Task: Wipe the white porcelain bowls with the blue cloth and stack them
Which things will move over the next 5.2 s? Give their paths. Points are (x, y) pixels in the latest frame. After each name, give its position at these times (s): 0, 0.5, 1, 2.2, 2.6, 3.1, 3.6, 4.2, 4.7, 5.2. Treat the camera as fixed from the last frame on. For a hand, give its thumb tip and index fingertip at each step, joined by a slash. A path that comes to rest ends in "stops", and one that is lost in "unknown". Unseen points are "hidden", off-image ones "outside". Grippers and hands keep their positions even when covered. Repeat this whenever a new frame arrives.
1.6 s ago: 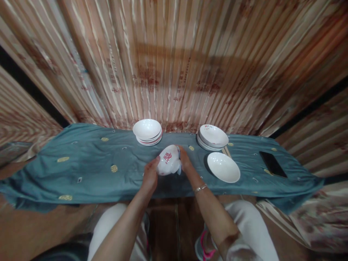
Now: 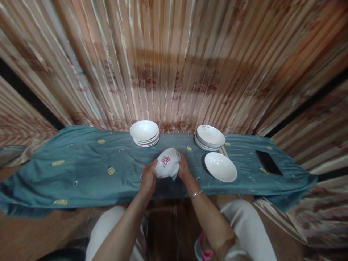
white bowl with red flower pattern: (167, 163) (174, 161) (172, 166) (167, 165) (168, 166) (167, 167) (164, 160) (163, 157) (167, 153) (164, 164)
light blue cloth: (176, 173) (174, 161) (173, 149) (178, 161) (170, 145) (164, 148) (176, 153) (174, 161) (160, 156) (161, 148)
left hand: (158, 160)/(160, 162) (163, 164)/(164, 162) (168, 161)/(167, 162) (160, 163)/(159, 163) (163, 162)/(164, 163) (163, 161)/(162, 161) (154, 155)/(159, 154) (154, 155)/(162, 150) (161, 157)/(163, 151) (161, 156)/(163, 157)
right hand: (178, 150)/(174, 156) (184, 144)/(183, 150) (173, 144)/(174, 152) (178, 152)/(173, 154) (173, 148)/(169, 149) (167, 153)/(164, 147) (178, 152)/(173, 151) (171, 167)/(179, 158) (162, 165)/(165, 152) (164, 152)/(165, 142)

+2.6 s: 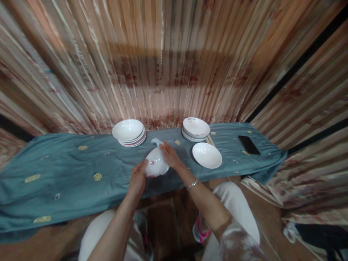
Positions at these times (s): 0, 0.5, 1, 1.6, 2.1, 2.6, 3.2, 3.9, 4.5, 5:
white bowl with red flower pattern: (156, 163) (154, 164) (152, 158) (151, 155) (153, 150) (151, 162) (153, 154) (152, 152) (155, 154) (154, 156)
light blue cloth: (157, 142) (150, 146) (164, 149) (162, 157) (147, 155) (147, 146) (167, 152) (168, 156) (170, 159) (167, 149)
left hand: (149, 160)/(151, 161) (149, 159)/(150, 159) (141, 155)/(146, 153) (141, 154)/(149, 148) (149, 155)/(150, 149) (147, 154)/(150, 155) (140, 153)/(145, 148) (140, 151)/(146, 145) (142, 152)/(148, 147) (142, 152)/(147, 149)
right hand: (160, 145)/(156, 146) (154, 150)/(150, 145) (166, 148)/(161, 147) (160, 164)/(167, 153) (151, 163)/(152, 149) (150, 150)/(151, 140) (170, 142)/(160, 143) unknown

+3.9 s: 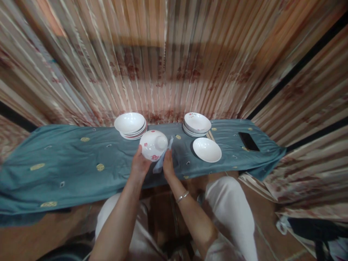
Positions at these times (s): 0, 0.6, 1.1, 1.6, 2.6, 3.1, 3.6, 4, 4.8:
white bowl with red flower pattern: (153, 145) (156, 146) (155, 148) (153, 154) (156, 147) (152, 146) (154, 148) (155, 146) (156, 153)
light blue cloth: (169, 149) (170, 152) (168, 142) (143, 146) (168, 142) (163, 151) (161, 150) (152, 151) (155, 143)
left hand: (142, 144)/(147, 138) (144, 145)/(150, 139) (144, 144)/(148, 141) (150, 149)/(150, 147) (144, 145)/(150, 141) (142, 143)/(150, 139) (145, 146)/(152, 141) (149, 146)/(154, 142) (153, 145)/(153, 147)

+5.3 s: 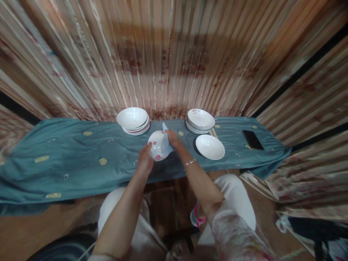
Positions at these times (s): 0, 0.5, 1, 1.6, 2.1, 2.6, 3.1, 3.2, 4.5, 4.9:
light blue cloth: (166, 139) (163, 146) (168, 145) (165, 150) (169, 145) (168, 149) (165, 145) (165, 145) (153, 132) (168, 140)
right hand: (164, 131)/(162, 136) (167, 149)/(167, 139) (172, 150)/(167, 142) (168, 155)/(163, 146) (170, 152)/(168, 141) (169, 157)/(167, 146) (168, 153)/(165, 141) (168, 152)/(165, 141) (156, 135)/(153, 132) (168, 130)/(166, 133)

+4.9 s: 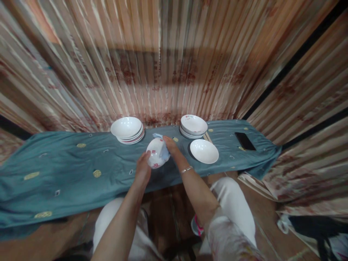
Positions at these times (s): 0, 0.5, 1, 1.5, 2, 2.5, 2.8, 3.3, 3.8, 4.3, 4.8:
white bowl with red flower pattern: (157, 153) (158, 149) (169, 149) (184, 146) (205, 145) (205, 147) (204, 148) (205, 149) stops
light blue cloth: (163, 147) (163, 157) (175, 163) (191, 171) (214, 168) (213, 168) (212, 169) (217, 173) (177, 171) (143, 143) (141, 137)
left hand: (151, 151)/(152, 151) (152, 147)/(152, 148) (167, 150)/(167, 155) (189, 155)/(192, 155) (212, 158)/(213, 160) (213, 158)/(214, 160) (212, 159)/(212, 161) (210, 164)/(211, 161) (171, 149)/(168, 142) (132, 143)/(122, 139) (132, 140)/(124, 138)
right hand: (162, 138)/(161, 140) (164, 148)/(160, 148) unknown

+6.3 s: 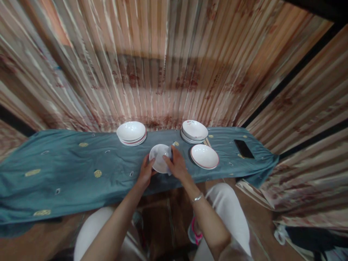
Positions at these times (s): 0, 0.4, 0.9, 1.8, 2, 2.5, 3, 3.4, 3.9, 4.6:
light blue cloth: (169, 156) (160, 161) (154, 157) (173, 155) (167, 163) (159, 158) (167, 154) (167, 162) (156, 163) (160, 152)
right hand: (166, 156)/(170, 148) (163, 165)/(156, 160) (155, 156)/(151, 151) (171, 162)/(168, 161) (168, 169)/(163, 166) (159, 160)/(155, 156) (167, 159)/(164, 158) (167, 168)/(163, 166) (156, 164)/(151, 158) (162, 147)/(160, 143)

